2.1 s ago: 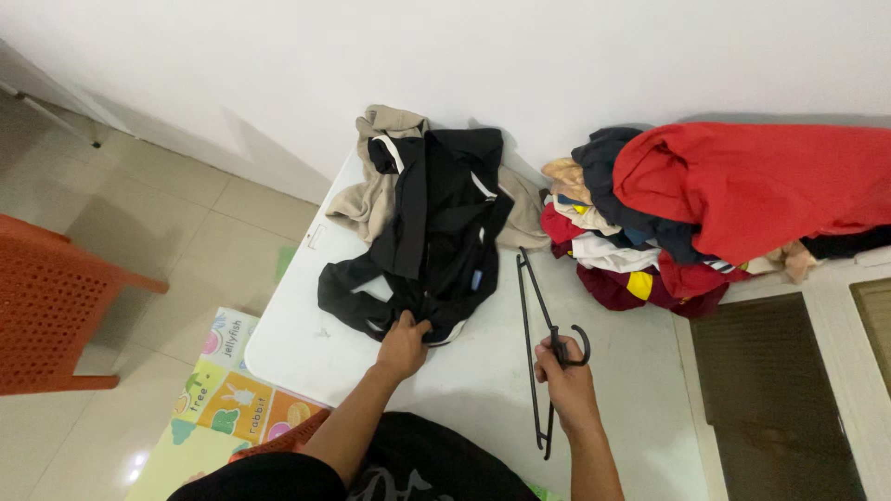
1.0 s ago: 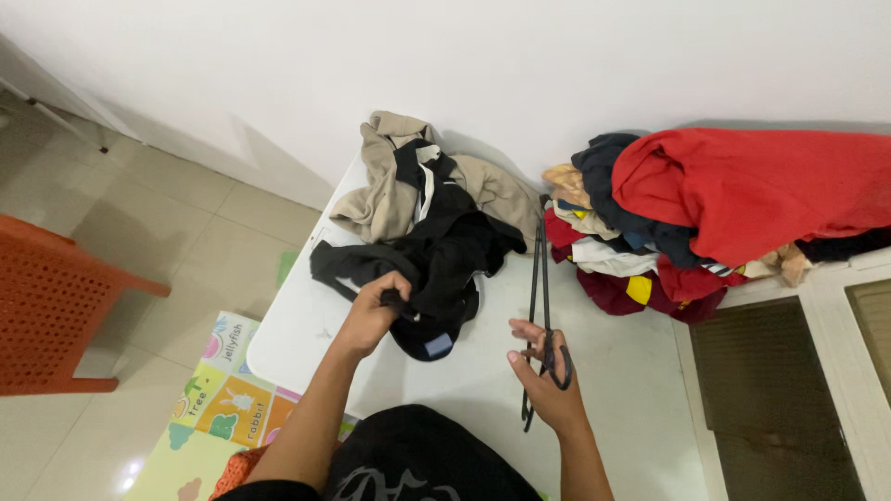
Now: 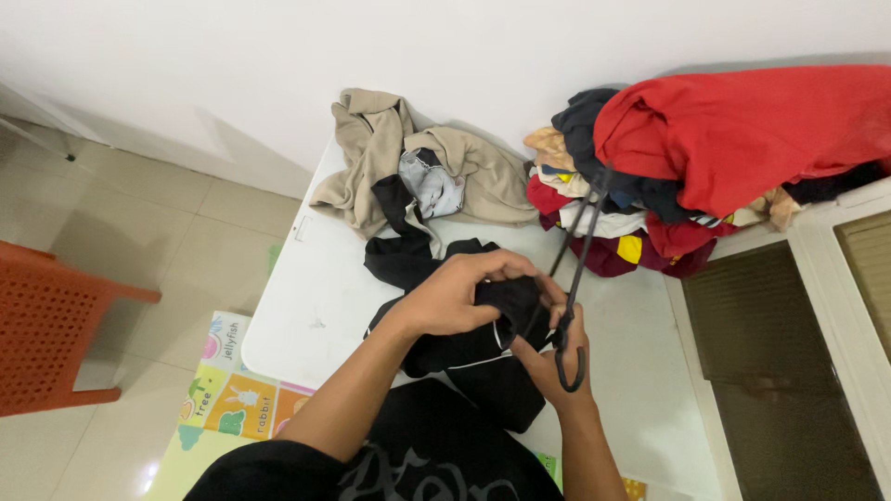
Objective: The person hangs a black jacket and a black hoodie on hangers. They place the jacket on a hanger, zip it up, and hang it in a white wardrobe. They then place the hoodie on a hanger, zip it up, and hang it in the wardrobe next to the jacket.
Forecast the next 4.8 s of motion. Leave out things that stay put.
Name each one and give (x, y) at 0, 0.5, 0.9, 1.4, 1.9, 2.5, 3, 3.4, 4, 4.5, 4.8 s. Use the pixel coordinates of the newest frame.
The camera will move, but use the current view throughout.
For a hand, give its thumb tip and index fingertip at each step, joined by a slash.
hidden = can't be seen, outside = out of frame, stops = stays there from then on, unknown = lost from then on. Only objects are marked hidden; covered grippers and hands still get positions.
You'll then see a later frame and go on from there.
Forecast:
black jacket with white stripes: (473, 341) (515, 334) (513, 333) (507, 326) (489, 330) (491, 354) (483, 357) (487, 350) (476, 340) (454, 307) (473, 317)
black plastic hanger: (561, 317) (654, 323) (692, 349) (667, 330) (606, 360) (500, 305) (488, 314) (470, 311) (445, 290) (415, 232) (463, 269)
left hand: (490, 308)/(525, 268) (481, 386)/(480, 341) (423, 287)/(425, 271) (435, 253)/(435, 245) (445, 249)/(436, 238) (487, 313)/(483, 298) (477, 319)/(480, 297) (485, 319)/(467, 294) (461, 295)/(438, 284) (437, 222)/(408, 222) (486, 261)/(453, 260)
right hand: (511, 330)/(546, 309) (611, 308)/(632, 332) (649, 319)/(668, 351) (638, 317)/(651, 342) (609, 359)/(603, 365) (516, 320)/(519, 315) (496, 328)/(494, 313) (524, 308)/(509, 291) (553, 293)/(550, 291) (585, 315)/(576, 304) (581, 312)/(577, 292)

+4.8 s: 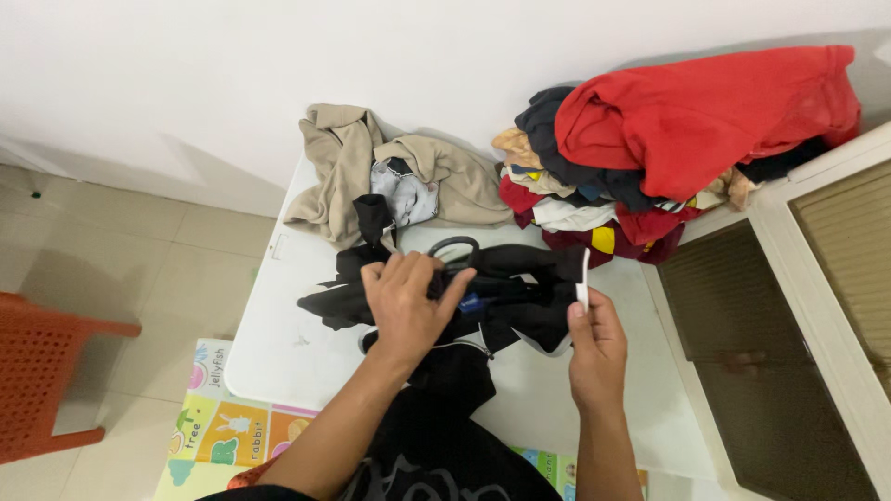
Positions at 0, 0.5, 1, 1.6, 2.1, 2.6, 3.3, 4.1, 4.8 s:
black jacket with white stripes: (466, 327) (470, 324) (470, 328) (478, 341) (516, 289) (587, 240) (501, 317) (490, 318) (505, 312)
black plastic hanger: (448, 281) (430, 241) (423, 269) (462, 285) (616, 246) (774, 260) (649, 324) (619, 328) (596, 329)
left hand: (470, 270)/(438, 273) (456, 238)/(425, 243) (456, 263)/(420, 255) (509, 296)/(467, 279) (488, 267)/(470, 222) (471, 298)/(463, 276) (367, 273)/(357, 266) (369, 314)/(354, 306) (389, 309)/(392, 307)
right hand: (573, 308)/(567, 289) (456, 428)/(457, 423) (586, 294)/(605, 271) (553, 311)/(555, 292) (620, 286)/(632, 276) (745, 300)/(741, 300) (637, 345)/(631, 345) (595, 347)/(620, 343) (421, 319)/(419, 307)

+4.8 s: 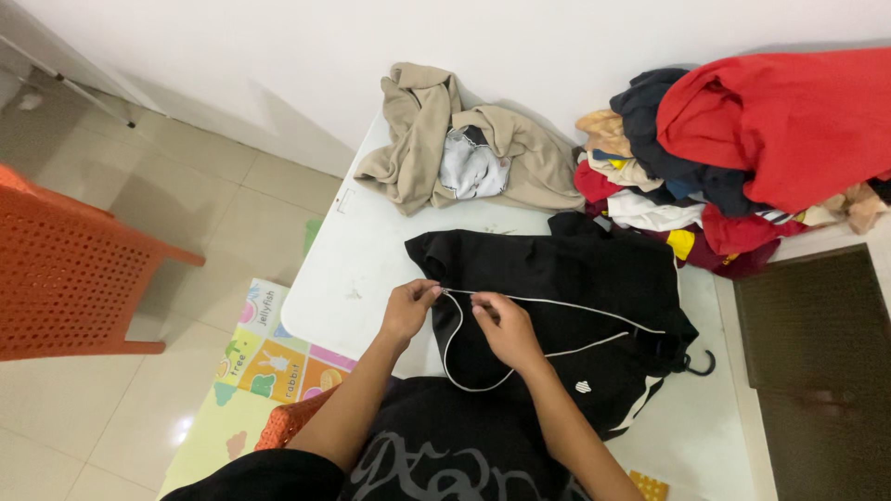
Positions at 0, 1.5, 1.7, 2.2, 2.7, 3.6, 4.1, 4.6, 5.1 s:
left hand: (438, 290)/(440, 288) (444, 290)/(441, 293) (442, 291)/(438, 295) (443, 288)/(445, 294) (450, 295)/(447, 302) (434, 280)/(438, 289) (462, 313)/(456, 297) (458, 303)/(448, 291) (452, 292)/(444, 295)
right hand: (475, 309)/(474, 295) (452, 299)/(459, 306) (450, 299)/(454, 305) (453, 300)/(459, 305) (456, 298)/(465, 306) (470, 296)/(476, 306) (465, 302)/(467, 308) (464, 307)/(459, 302) (460, 300)/(466, 307)

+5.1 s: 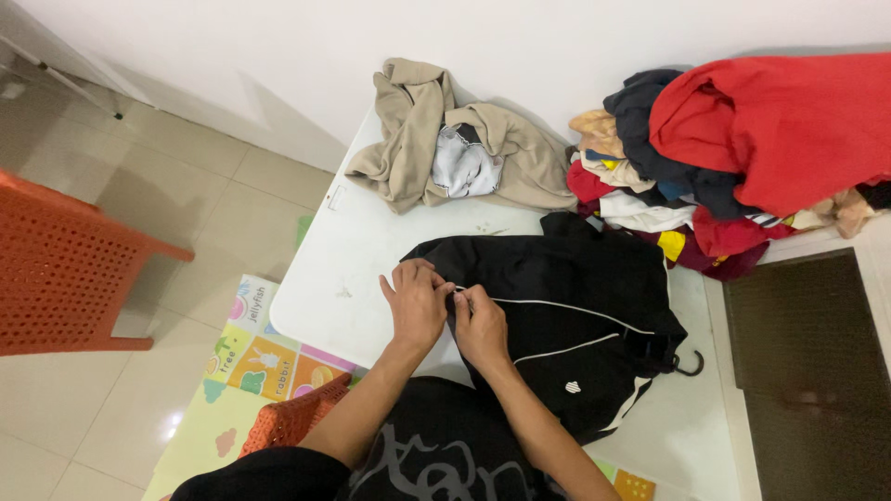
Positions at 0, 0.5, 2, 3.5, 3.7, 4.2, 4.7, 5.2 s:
left hand: (448, 286)/(440, 288) (444, 290)/(435, 290) (459, 319)/(469, 301) (461, 295)/(466, 289) (460, 300)/(466, 297) (466, 294)/(465, 292) (473, 287)/(466, 289) (471, 284)/(461, 287)
right hand: (457, 294)/(462, 301) (453, 299)/(459, 283) (475, 289)/(482, 289) (474, 298)/(471, 296) (478, 293)/(475, 294) (478, 291)/(478, 290) (482, 284)/(490, 276) (470, 293)/(473, 302)

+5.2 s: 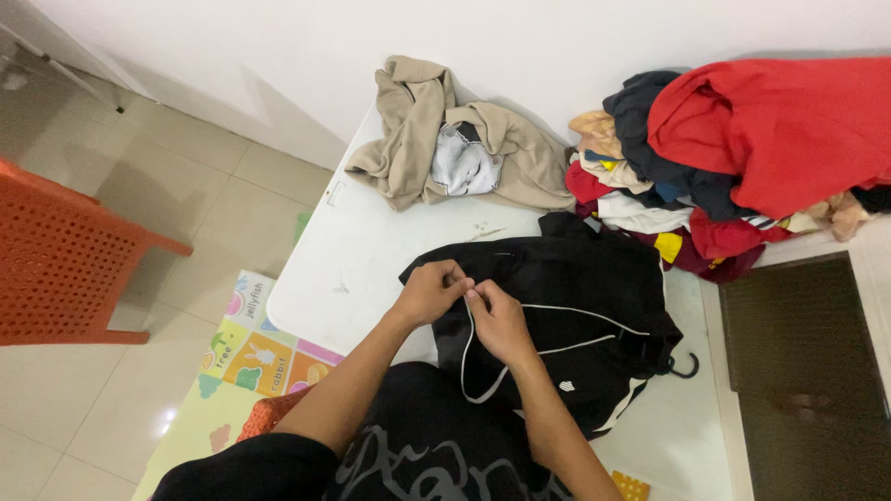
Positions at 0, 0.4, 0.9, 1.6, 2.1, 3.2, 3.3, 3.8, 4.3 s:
black jacket with white stripes: (554, 320) (550, 316) (539, 303) (512, 291) (509, 290) (471, 284) (473, 287) (484, 286) (512, 303)
black plastic hanger: (667, 362) (667, 362) (667, 362) (667, 362) (667, 362) (667, 362) (667, 362) (628, 340) (725, 355)
left hand: (469, 283)/(460, 286) (462, 270)/(453, 277) (396, 228)/(391, 235) (461, 305)/(465, 295) (478, 298)/(489, 273) (428, 281)/(426, 272) (432, 285)/(430, 275) (481, 301)/(488, 282) (521, 301)/(532, 282)
right hand: (468, 291)/(471, 301) (467, 289)/(467, 298) (481, 313)/(482, 322) (487, 311)/(495, 324) (528, 306)/(532, 311) (553, 314)/(557, 321) (557, 317)/(560, 324) (563, 339)/(581, 351) (583, 338)/(595, 330)

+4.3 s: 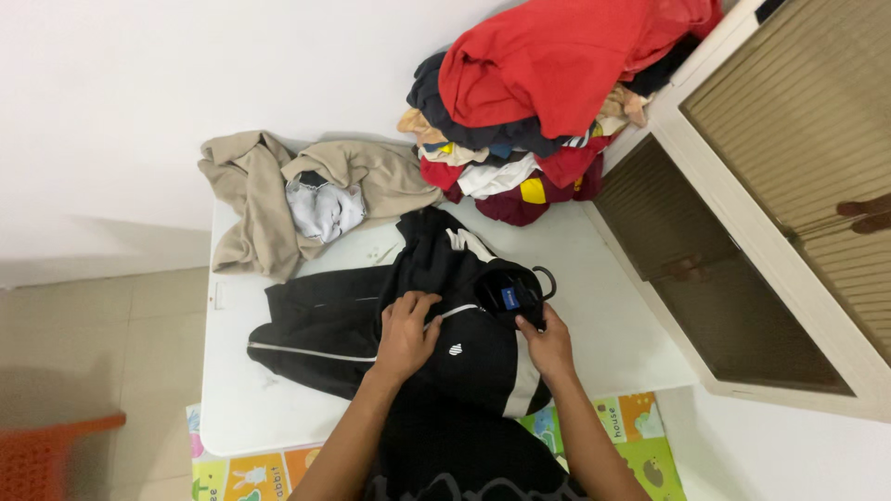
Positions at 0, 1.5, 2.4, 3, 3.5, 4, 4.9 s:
black jacket with white stripes: (439, 323) (611, 301) (563, 251) (540, 272) (572, 294) (647, 334) (856, 457)
black plastic hanger: (523, 292) outside (764, 22) (820, 81) outside outside outside
left hand: (439, 318)/(438, 297) (539, 200)/(505, 192) (445, 144)/(420, 160) (520, 208)/(487, 197) (570, 218)/(538, 204) (662, 250)/(635, 233) outside
right hand: (518, 318)/(526, 305) (803, 250)/(818, 231) (819, 254)/(813, 255) (686, 272)/(713, 224) (767, 304)/(769, 294) (875, 400)/(879, 389) outside

